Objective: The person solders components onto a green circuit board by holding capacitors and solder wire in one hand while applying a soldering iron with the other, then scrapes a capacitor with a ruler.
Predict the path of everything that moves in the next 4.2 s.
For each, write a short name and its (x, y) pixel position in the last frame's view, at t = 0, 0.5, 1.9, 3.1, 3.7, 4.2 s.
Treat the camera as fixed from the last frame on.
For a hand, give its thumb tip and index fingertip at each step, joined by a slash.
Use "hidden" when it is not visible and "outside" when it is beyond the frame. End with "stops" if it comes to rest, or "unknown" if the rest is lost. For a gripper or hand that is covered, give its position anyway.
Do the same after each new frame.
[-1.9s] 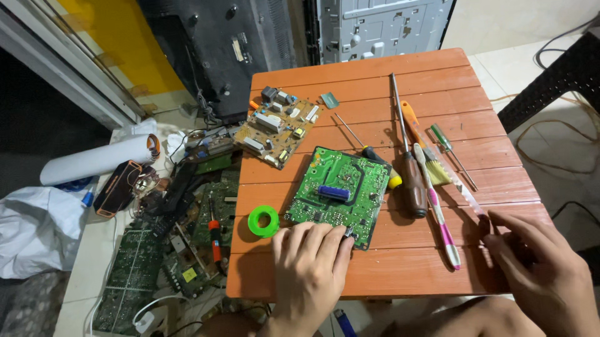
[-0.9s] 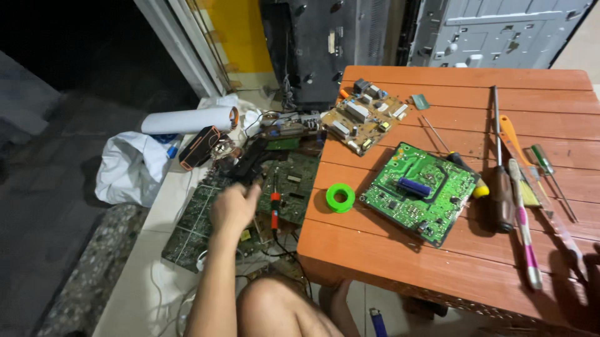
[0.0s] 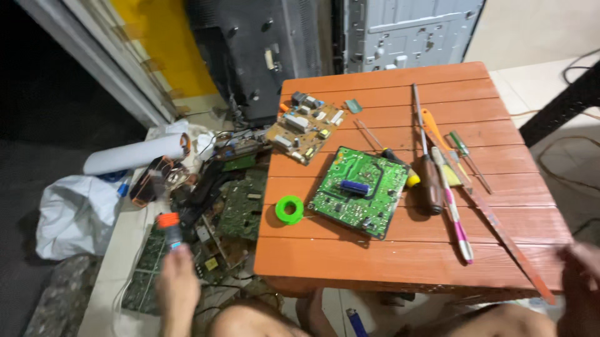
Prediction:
orange and black soldering iron: (170, 223) (406, 269) (459, 259) (456, 258) stops
green solder wire spool: (290, 209) (290, 209) (348, 197) (352, 198) stops
left hand: (185, 248)/(195, 260) (384, 319)/(373, 311) (346, 215)/(342, 184) (350, 214)/(346, 186) stops
right hand: (548, 264)/(530, 249) (389, 312)/(384, 284) (502, 262)/(477, 252) (498, 267)/(477, 252) (493, 266)/(474, 251) (499, 265)/(478, 251)

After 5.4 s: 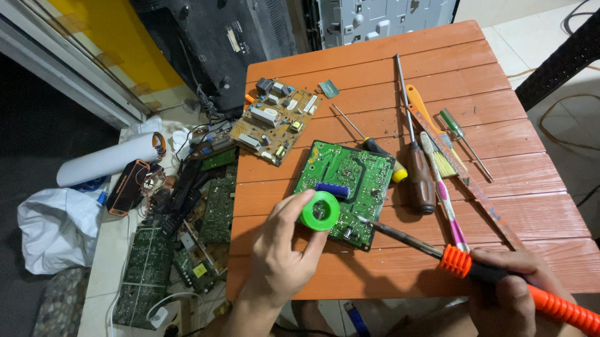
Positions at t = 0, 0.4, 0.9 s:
orange and black soldering iron: (457, 262) (464, 250) (374, 274)
green solder wire spool: (321, 212) (259, 215) (251, 243)
left hand: (325, 222)/(307, 195) (270, 225)/(248, 212) outside/(333, 323)
right hand: (511, 280)/(481, 255) (522, 282)/(497, 250) (384, 333)/(369, 292)

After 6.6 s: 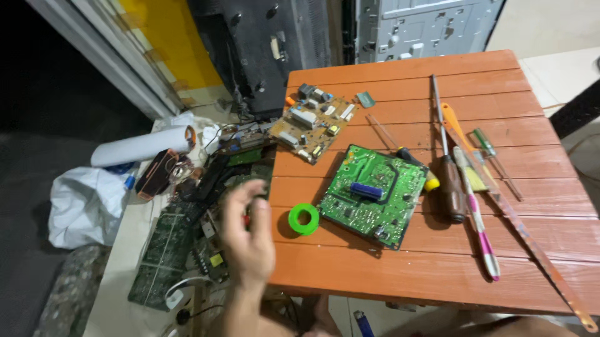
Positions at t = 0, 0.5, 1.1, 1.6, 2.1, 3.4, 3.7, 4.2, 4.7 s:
orange and black soldering iron: (247, 220) (245, 218) (269, 243) (442, 257) (482, 222) (436, 241) stops
green solder wire spool: (304, 218) (304, 218) (304, 218) (304, 218) (280, 211) (331, 192) (334, 191) (337, 191) (341, 191)
left hand: (257, 200)/(256, 183) (255, 231)/(246, 244) (265, 289)/(260, 302) (412, 329)/(386, 310) (299, 224)/(280, 187) (336, 207)/(323, 169) (338, 205)/(326, 168) (339, 206)/(331, 169) (342, 206)/(336, 169)

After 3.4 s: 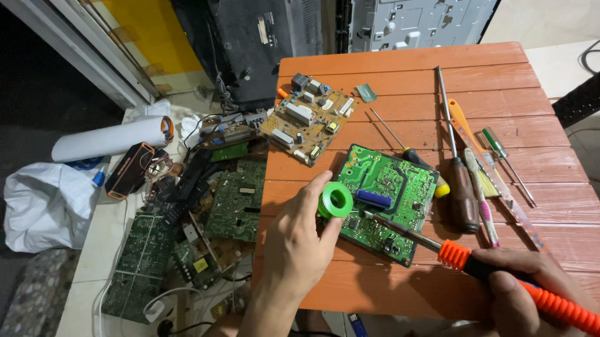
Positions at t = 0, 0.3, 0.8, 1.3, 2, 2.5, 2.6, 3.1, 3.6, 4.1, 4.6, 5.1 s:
orange and black soldering iron: (455, 256) (453, 256) (450, 258) (450, 258) (448, 257) (453, 267) (458, 276) (494, 254) (462, 267) (450, 263) stops
green solder wire spool: (336, 200) (339, 199) (343, 199) (347, 200) (317, 205) (423, 328) (421, 328) (364, 276) (308, 226) (313, 227) (317, 224) (319, 224)
left hand: (341, 217)/(328, 176) (343, 214)/(331, 175) (343, 215)/(337, 176) (347, 215)/(343, 176) (334, 216)/(305, 181) (440, 327)/(426, 286) (440, 330)/(426, 290) (393, 292)/(367, 251) (321, 229)/(303, 199) (325, 230)/(308, 199) (327, 229)/(311, 197) (329, 228)/(315, 197)
right hand: (502, 273)/(482, 256) (499, 273)/(481, 260) (493, 280)/(479, 261) (494, 278)/(480, 263) (497, 281)/(481, 264) (455, 312)/(459, 286) (453, 313)/(464, 296) (495, 298)/(501, 273) (516, 289)/(489, 267) (498, 290)/(478, 265) (495, 291)/(475, 267) (497, 285)/(478, 265)

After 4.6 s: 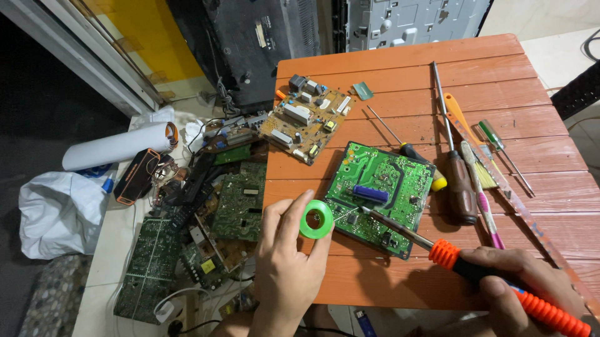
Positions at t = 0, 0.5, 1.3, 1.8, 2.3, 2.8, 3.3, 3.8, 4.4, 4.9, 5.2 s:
green solder wire spool: (316, 220) (318, 220) (316, 221) (313, 222) (315, 219) (322, 215) (322, 213) (327, 210) stops
left hand: (326, 224)/(309, 193) (328, 223)/(313, 194) (327, 224)/(310, 193) (324, 226)/(307, 194) (327, 225)/(309, 192) (333, 221)/(317, 188) (333, 219)/(317, 187) (339, 215)/(322, 183) stops
right hand: (493, 280)/(474, 258) (494, 274)/(477, 256) (499, 269)/(473, 251) (502, 253)/(472, 240) (503, 253)/(471, 242) (503, 254)/(471, 244) (509, 260)/(473, 241) (498, 260)/(471, 251) stops

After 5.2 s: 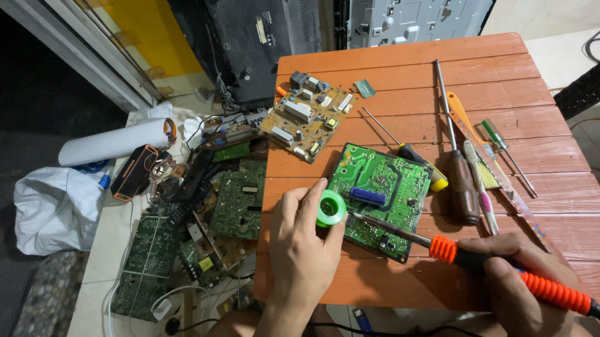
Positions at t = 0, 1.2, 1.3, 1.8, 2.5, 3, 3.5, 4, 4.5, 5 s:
green solder wire spool: (329, 208) (325, 206) (325, 207) (270, 201) (283, 210) (283, 210) (283, 210) (283, 210) (283, 210) (290, 217)
left hand: (340, 213)/(323, 182) (340, 212)/(322, 181) (340, 212)/(322, 181) (286, 205)/(266, 180) (342, 240)/(322, 192) (350, 240)/(324, 195) (350, 240)/(325, 197) (350, 241)/(325, 197) (324, 233)/(299, 183) (306, 229)/(291, 187)
right hand: (495, 258)/(469, 250) (494, 259)/(469, 252) (491, 258)/(469, 252) (491, 255)/(468, 247) (501, 258)/(475, 246) (507, 260)/(479, 247) (503, 258)/(478, 245) (504, 254)/(476, 242) stops

